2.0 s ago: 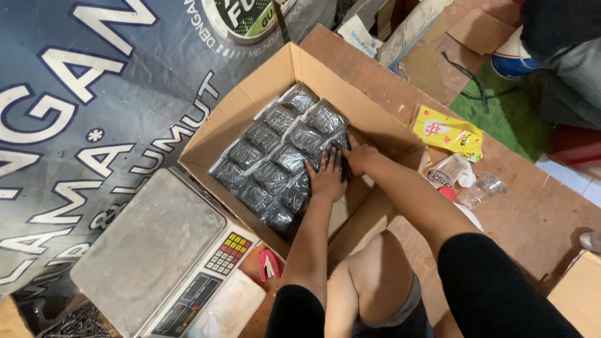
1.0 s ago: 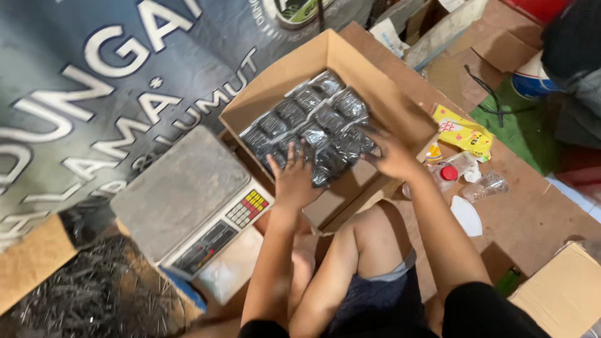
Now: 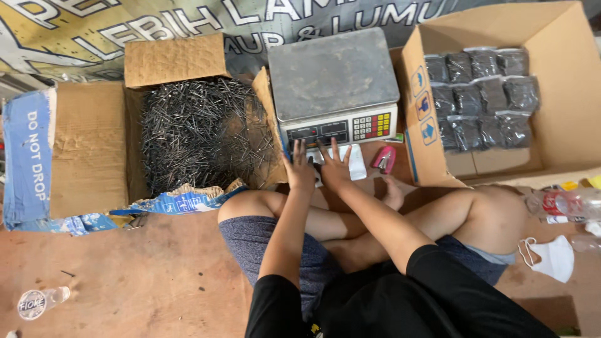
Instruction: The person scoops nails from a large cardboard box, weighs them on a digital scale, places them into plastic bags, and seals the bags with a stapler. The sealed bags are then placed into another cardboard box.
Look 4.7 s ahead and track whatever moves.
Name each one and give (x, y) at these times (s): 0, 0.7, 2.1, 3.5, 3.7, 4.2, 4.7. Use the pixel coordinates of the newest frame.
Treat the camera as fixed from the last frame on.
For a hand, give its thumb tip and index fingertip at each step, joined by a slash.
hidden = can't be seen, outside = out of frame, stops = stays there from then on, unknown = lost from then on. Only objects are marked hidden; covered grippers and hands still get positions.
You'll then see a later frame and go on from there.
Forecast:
small clear plastic bag: (346, 163) (318, 146) (266, 170) (261, 153) (267, 144) (271, 133) (305, 106)
left hand: (314, 173)/(313, 157) (337, 162)/(318, 156) (255, 189)/(255, 190) (254, 150)/(256, 149) (268, 154)/(270, 155) (247, 145)/(252, 150) (316, 115)/(318, 112)
right hand: (318, 172)/(311, 165) (318, 140)/(324, 141) (278, 173)/(273, 165) (282, 166)/(278, 161) (283, 162)/(278, 147) (279, 145)/(265, 127) (328, 112)/(320, 106)

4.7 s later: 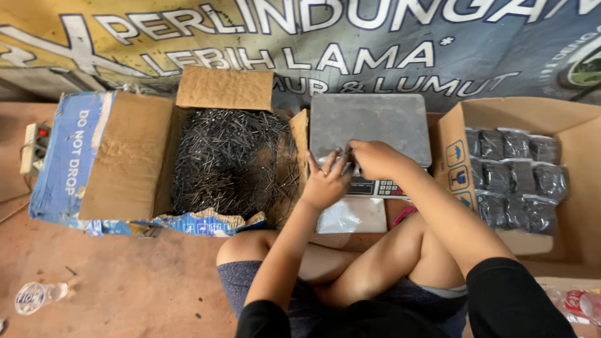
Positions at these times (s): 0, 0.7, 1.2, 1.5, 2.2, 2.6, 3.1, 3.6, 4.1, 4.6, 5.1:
small clear plastic bag: (342, 161) (361, 145) (367, 132) (370, 133) (368, 130) (368, 133) (370, 131) (365, 134) (366, 135) (372, 137) (372, 137)
left hand: (353, 176)/(356, 172) (355, 158)/(358, 153) (357, 141)/(364, 140) (358, 144)/(368, 141) (358, 143)/(369, 142) (362, 145)/(369, 142) (364, 148)/(370, 140) (343, 152)/(348, 136) (264, 180)/(252, 166) (228, 174)/(215, 164) (187, 175)/(174, 175)
right hand: (364, 172)/(356, 164) (382, 154)/(378, 154) (383, 138)/(379, 135) (390, 145)/(385, 147) (383, 132)/(378, 134) (381, 137)/(377, 135) (383, 136)/(376, 129) (376, 140)/(372, 134) (374, 131)/(367, 129) (289, 198)/(279, 188) (211, 195)/(210, 169)

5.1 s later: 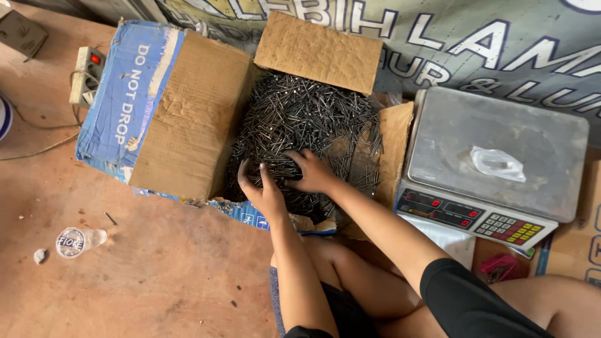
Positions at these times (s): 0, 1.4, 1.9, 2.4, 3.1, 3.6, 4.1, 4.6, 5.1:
left hand: (259, 162)/(243, 158) (315, 161)/(285, 148) (321, 159)/(294, 143) (321, 158)/(297, 142) (328, 162)/(307, 145) (330, 163)/(309, 146) (332, 164)/(313, 146) (354, 197)/(323, 139) (354, 194)/(328, 141)
right hand: (278, 189)/(280, 154) (348, 180)/(337, 157) (356, 183)/(339, 167) (348, 176)/(343, 169) (378, 182)/(344, 152) (359, 163)/(345, 161) (347, 168)/(339, 161) (336, 166)/(331, 165) (330, 169)/(323, 170)

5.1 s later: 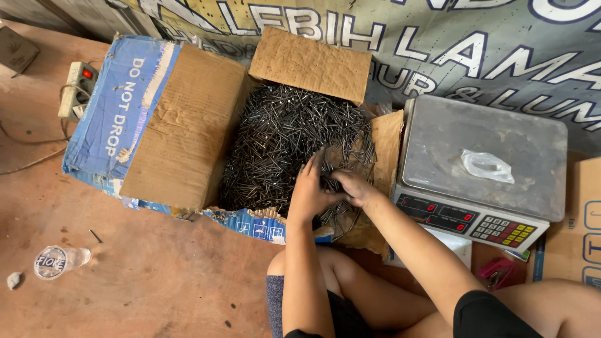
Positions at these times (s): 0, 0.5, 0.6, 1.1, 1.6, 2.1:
left hand: (354, 204)/(326, 152) (307, 164)/(322, 161) (312, 167)/(325, 169) (313, 168)/(331, 178) (312, 158)/(332, 166) (325, 161)/(333, 166)
right hand: (328, 180)/(321, 182) (339, 183)/(330, 186) (343, 170)/(342, 170) (322, 198)/(324, 180) (320, 195)/(328, 192) (321, 198)/(326, 192)

